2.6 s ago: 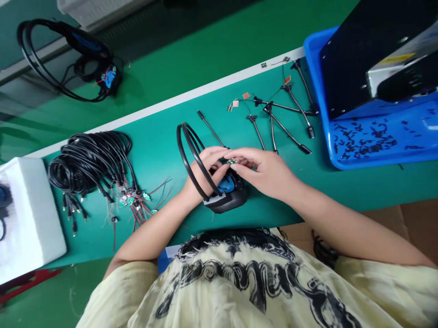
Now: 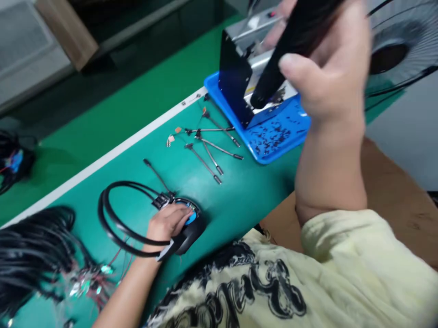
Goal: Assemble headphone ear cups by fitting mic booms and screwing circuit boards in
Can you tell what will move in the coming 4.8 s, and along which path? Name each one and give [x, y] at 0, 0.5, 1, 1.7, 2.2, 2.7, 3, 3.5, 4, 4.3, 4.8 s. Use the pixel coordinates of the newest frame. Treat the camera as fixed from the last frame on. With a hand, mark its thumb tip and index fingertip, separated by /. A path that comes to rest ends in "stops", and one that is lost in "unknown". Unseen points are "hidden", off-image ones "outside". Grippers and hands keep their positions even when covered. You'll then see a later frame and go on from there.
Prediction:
black and blue headset: [161, 223] [160, 222] [160, 224] [179, 217] [178, 216] [178, 215] [179, 215] [182, 216] [180, 226] [174, 227] [175, 230]
black electric screwdriver: hidden outside [334, 16] [223, 143] [207, 157] [203, 158] [227, 135] [257, 129] stops
flexible mic boom: [157, 175] [157, 174] [157, 176] [159, 179] [157, 181] [158, 181] [157, 180] [155, 173] [249, 211] [238, 214] [220, 217]
left hand: [192, 214]/[193, 211] [189, 213]/[190, 211] [191, 212]/[192, 211] [194, 216]/[196, 212] [192, 217]/[193, 216] [191, 216]/[195, 209] [194, 217]/[196, 211] [191, 228]/[189, 221] [200, 242]/[196, 219] [190, 235]/[191, 216] [198, 242]/[198, 223]

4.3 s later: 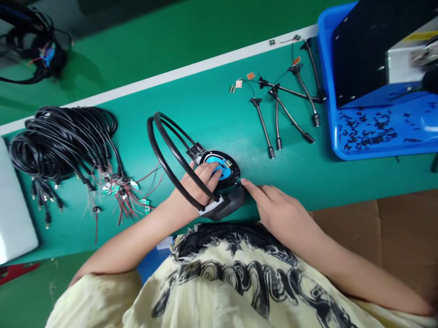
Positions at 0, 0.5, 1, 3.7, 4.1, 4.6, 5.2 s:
black and blue headset: [204, 175] [204, 177] [198, 181] [239, 164] [237, 170] [237, 165] [237, 165]
coiled black cable with circuit board: hidden hidden hidden [159, 133] [157, 129] [161, 127] [165, 123]
flexible mic boom: [285, 191] [257, 187] [274, 185] [208, 108] stops
left hand: [216, 189]/[223, 172] [222, 199]/[230, 182] [220, 198]/[232, 185] [177, 143]/[176, 143] [200, 184]/[203, 172] unknown
right hand: [267, 202]/[246, 183] [263, 193]/[239, 181] [258, 192]/[240, 182] [248, 134]/[240, 123] [248, 154]/[253, 109] unknown

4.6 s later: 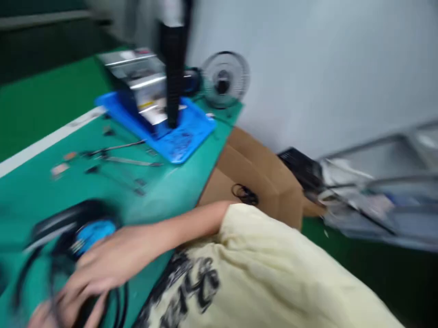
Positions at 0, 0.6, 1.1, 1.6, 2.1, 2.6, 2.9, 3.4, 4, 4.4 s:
black and blue headset: [72, 241] [72, 241] [72, 241] [72, 241] [72, 241] [101, 246] [100, 244] [97, 245] [100, 246] [95, 247]
flexible mic boom: [46, 207] [46, 207] [46, 207] [46, 207] [46, 207] [27, 215] [27, 215] [28, 212] stops

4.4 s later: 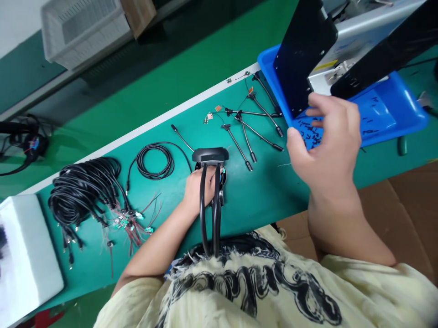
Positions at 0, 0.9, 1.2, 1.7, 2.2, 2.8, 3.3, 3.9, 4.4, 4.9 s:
black and blue headset: [211, 187] [206, 187] [205, 187] [203, 188] [205, 186] [206, 186] [209, 185] [204, 187] stops
black electric screwdriver: [390, 50] outside hidden outside outside outside [267, 97] [243, 107] [245, 110] [243, 111]
right hand: [290, 139]/[312, 95] [431, 11]/outside unknown

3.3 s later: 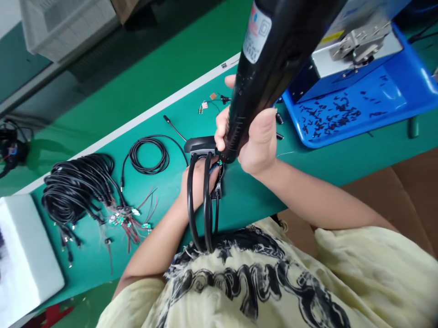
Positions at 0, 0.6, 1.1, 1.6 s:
black electric screwdriver: [260, 68] [236, 84] [239, 88] [235, 90]
right hand: [261, 112]/[222, 83] [234, 130]/[213, 102] [234, 144]/[218, 97] [238, 141]/[211, 118]

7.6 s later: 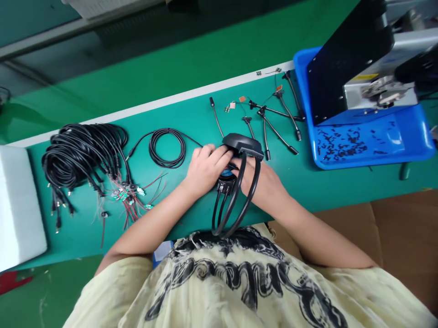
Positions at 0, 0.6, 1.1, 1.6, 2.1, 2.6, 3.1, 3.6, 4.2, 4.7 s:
black and blue headset: [236, 173] [229, 162] [230, 163] [235, 163] [241, 172] [189, 72] [160, 47] [129, 49] stops
coiled black cable with circuit board: [167, 148] [167, 148] [167, 148] [167, 148] [165, 149] [146, 133] [109, 74] stops
black and blue headset: outside outside outside outside outside outside outside [39, 213] [182, 205] [200, 178]
flexible mic boom: [217, 118] [214, 107] [212, 107] [211, 110] [206, 129] [155, 80] hidden hidden hidden hidden
left hand: [226, 164]/[233, 156] [226, 163]/[235, 132] [226, 165]/[235, 135] [225, 161]/[233, 136] [191, 164]/[191, 153] [148, 127]/[146, 126] outside unknown
right hand: [237, 170]/[230, 164] [234, 141]/[236, 139] [235, 141]/[235, 138] [244, 149]/[240, 142] [243, 153]/[232, 148] [190, 89]/[188, 90] [170, 59]/[172, 59] [205, 146]/[201, 132] [208, 202]/[198, 177] [208, 210]/[207, 194]

